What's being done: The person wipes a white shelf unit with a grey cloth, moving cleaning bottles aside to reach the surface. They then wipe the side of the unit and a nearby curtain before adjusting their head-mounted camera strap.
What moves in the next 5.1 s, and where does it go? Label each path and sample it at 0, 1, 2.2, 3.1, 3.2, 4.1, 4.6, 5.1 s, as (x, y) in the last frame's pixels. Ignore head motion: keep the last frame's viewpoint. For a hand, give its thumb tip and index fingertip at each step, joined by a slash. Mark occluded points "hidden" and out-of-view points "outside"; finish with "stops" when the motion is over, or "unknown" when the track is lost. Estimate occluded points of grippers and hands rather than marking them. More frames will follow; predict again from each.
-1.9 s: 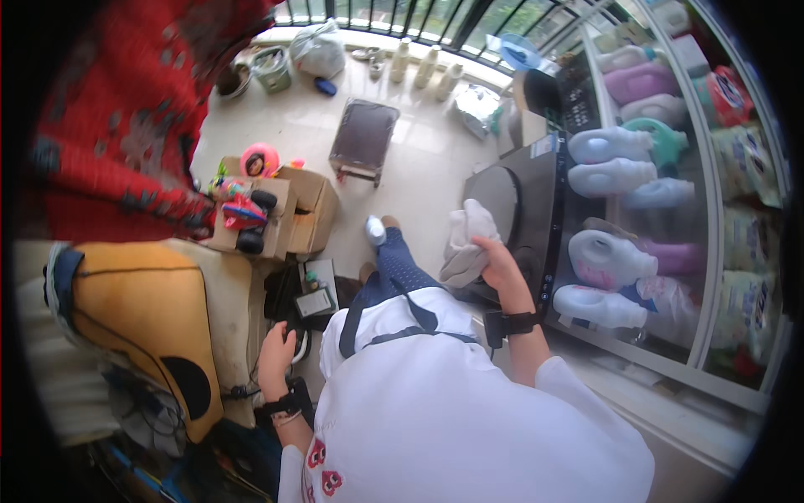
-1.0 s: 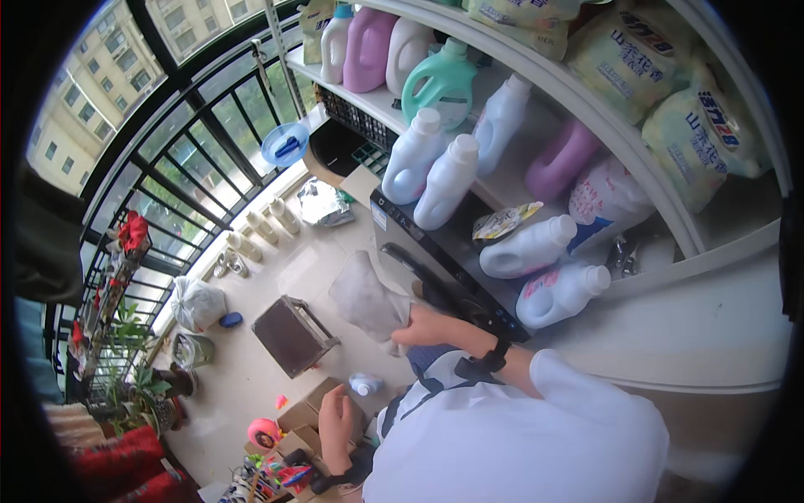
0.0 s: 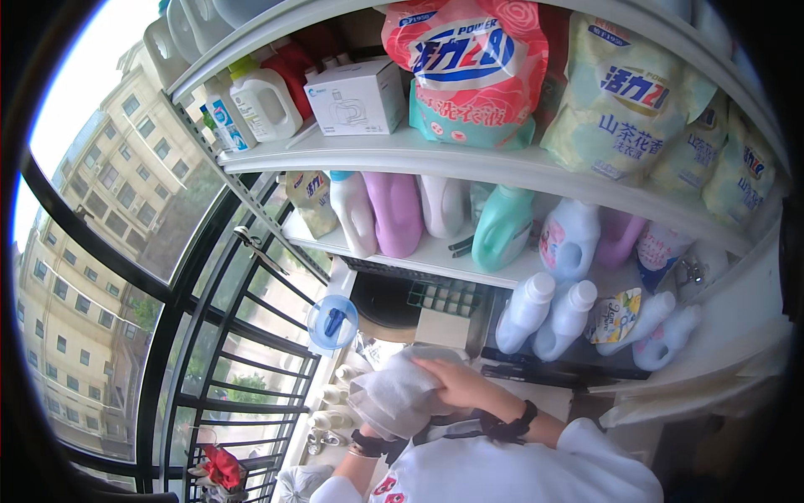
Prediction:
grey cloth: (402, 392) (504, 428) (602, 441) (645, 458) (646, 457) (670, 442) (663, 449) (640, 438)
left hand: (418, 399)/(414, 375) (481, 393)/(488, 394) (593, 394)/(585, 393) (592, 377)/(585, 374) (585, 382)/(577, 375) (659, 434)/(657, 441) (668, 443)/(660, 443) (652, 431)/(658, 430)
right hand: (436, 391)/(417, 357) (520, 445)/(524, 437) (632, 470)/(637, 462) (680, 484)/(684, 477) (681, 484)/(687, 477) (692, 434)/(697, 426) (614, 463)/(606, 456) (654, 439)/(638, 434)

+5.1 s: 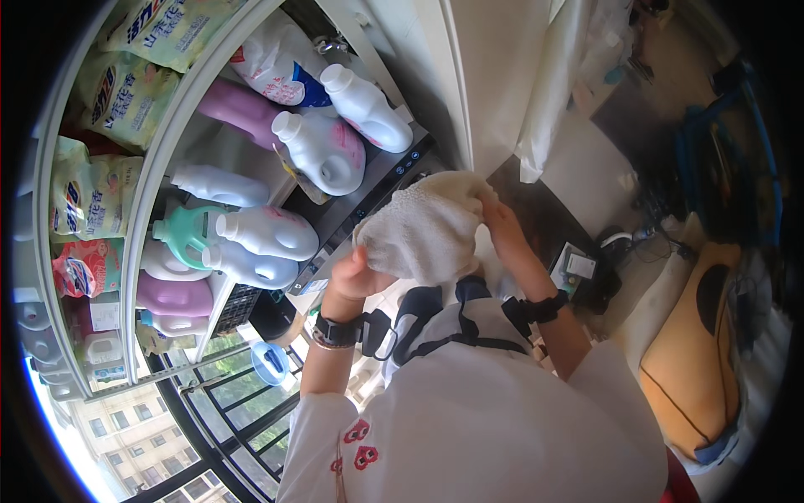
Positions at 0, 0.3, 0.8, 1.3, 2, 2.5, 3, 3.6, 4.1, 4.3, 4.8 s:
grey cloth: (423, 229) (440, 229) (423, 221) (423, 232) (411, 244) (385, 203) (368, 243) (318, 337) (255, 378) (189, 388) (283, 367)
left hand: (346, 250)/(405, 214) (345, 253)/(360, 233) (306, 228)/(327, 234) (326, 254)/(332, 250) (312, 247)/(320, 265) (386, 240)/(408, 201) (379, 266)/(355, 227) (318, 343)/(307, 328) (245, 390)/(236, 379) (164, 399)/(148, 376) (262, 374)/(268, 362)
right hand: (485, 192)/(467, 204) (561, 139)/(538, 145) (549, 163)/(545, 146) (531, 163)/(527, 145) (528, 153)/(529, 159) (428, 196)/(419, 189) (399, 226)/(379, 212) (314, 330)/(304, 327) (268, 354)/(249, 346) (164, 350)/(149, 307) (279, 345)/(279, 341)

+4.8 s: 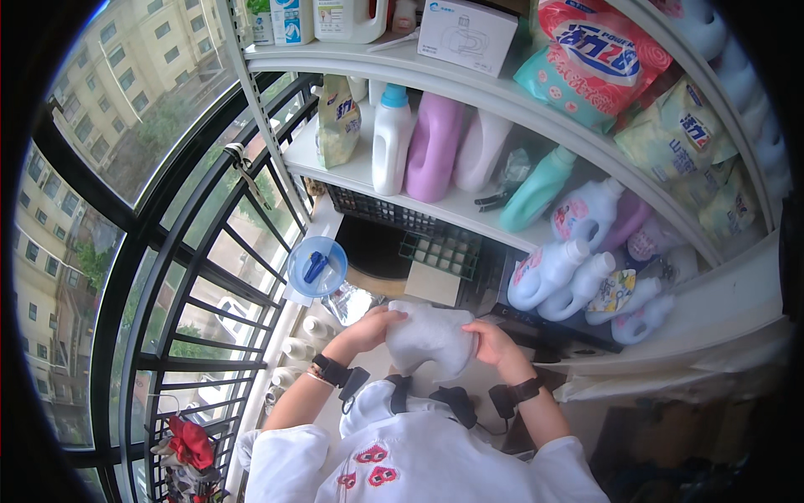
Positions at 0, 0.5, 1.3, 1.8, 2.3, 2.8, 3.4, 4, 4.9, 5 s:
grey cloth: (430, 340) (439, 323) (453, 326) (449, 331) (433, 332) (468, 361) (498, 372) (540, 394) (469, 368) (471, 370)
left hand: (405, 317)/(413, 312) (394, 284)/(404, 260) (393, 269)/(436, 292) (411, 302)/(425, 303) (393, 286)/(400, 262) (460, 347)/(462, 337) (492, 377)/(500, 356) (533, 399)/(542, 383) (465, 368)/(474, 363) (467, 369)/(476, 364)
right hand: (464, 329)/(451, 319) (496, 323)/(481, 319) (510, 316)/(479, 310) (484, 362)/(478, 333) (500, 362)/(485, 361) (481, 386)/(487, 378) (489, 449)/(492, 447) (487, 460)/(487, 458) (455, 434)/(456, 443) (461, 433)/(461, 439)

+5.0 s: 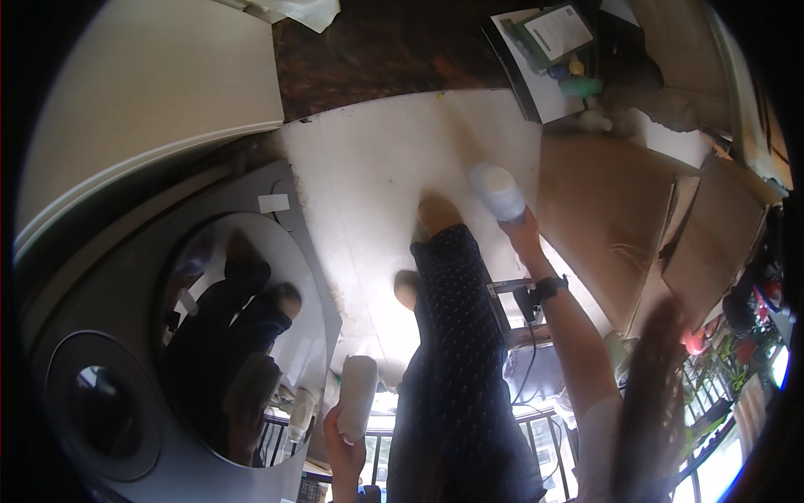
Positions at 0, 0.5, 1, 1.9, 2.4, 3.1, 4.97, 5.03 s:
grey cloth: (357, 396) (329, 495) outside outside outside outside hidden hidden
pale blue detergent bottle with white cap: (498, 192) (524, 336) outside hidden hidden hidden hidden hidden
left hand: (359, 428)/(342, 410) outside outside outside outside outside unknown
right hand: (497, 222)/(511, 204) (545, 351)/(548, 318) outside outside outside (487, 472)/(486, 460) (581, 446)/(569, 442) (578, 441)/(566, 437)

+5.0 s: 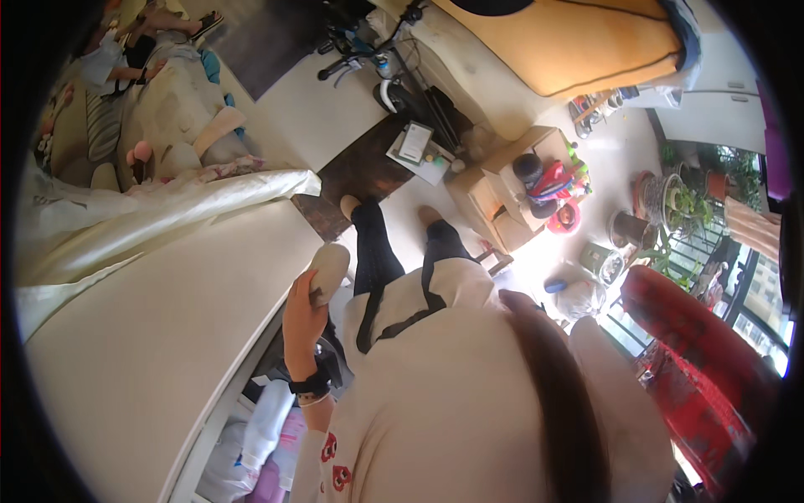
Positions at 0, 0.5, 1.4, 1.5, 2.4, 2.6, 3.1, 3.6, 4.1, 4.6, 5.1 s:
grey cloth: (328, 272) (244, 238) (168, 328) (166, 339) hidden hidden (149, 480) (210, 396) (145, 472) (167, 358) (171, 350)
left hand: (319, 301)/(314, 275) (249, 260)/(235, 237) (165, 364)/(160, 365) (163, 373)/(157, 376) unknown
right hand: (493, 303)/(492, 306) (430, 184)/(429, 187) (146, 258)/(163, 280) (135, 251)/(154, 280) unknown

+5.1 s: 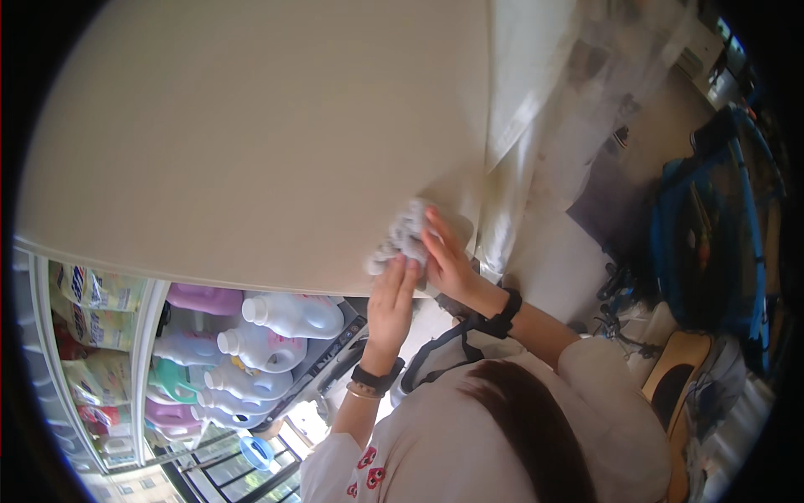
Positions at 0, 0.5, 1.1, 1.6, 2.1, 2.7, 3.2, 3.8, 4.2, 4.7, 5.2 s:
grey cloth: (404, 238) (308, 73) (459, 219) (392, 115) (430, 177) (458, 226) (424, 246) (345, 247) (429, 256) (440, 250) (451, 216)
left hand: (405, 286)/(413, 261) (274, 175)/(276, 112) (449, 252)/(457, 235) (327, 192)/(335, 161) (443, 221)/(433, 196) (443, 262)/(458, 239) (400, 292)/(409, 263) (342, 308)/(320, 297) (416, 303)/(422, 275) (434, 298)/(425, 269) (440, 265)/(444, 241)
right hand: (424, 250)/(418, 229) (318, 72)/(304, 15) (473, 224)/(468, 212) (413, 112)/(422, 82) (442, 185)/(443, 155) (464, 227)/(473, 210) (421, 251)/(434, 220) (330, 301)/(332, 265) (421, 268)/(439, 247) (415, 259)/(436, 231) (444, 224)/(459, 204)

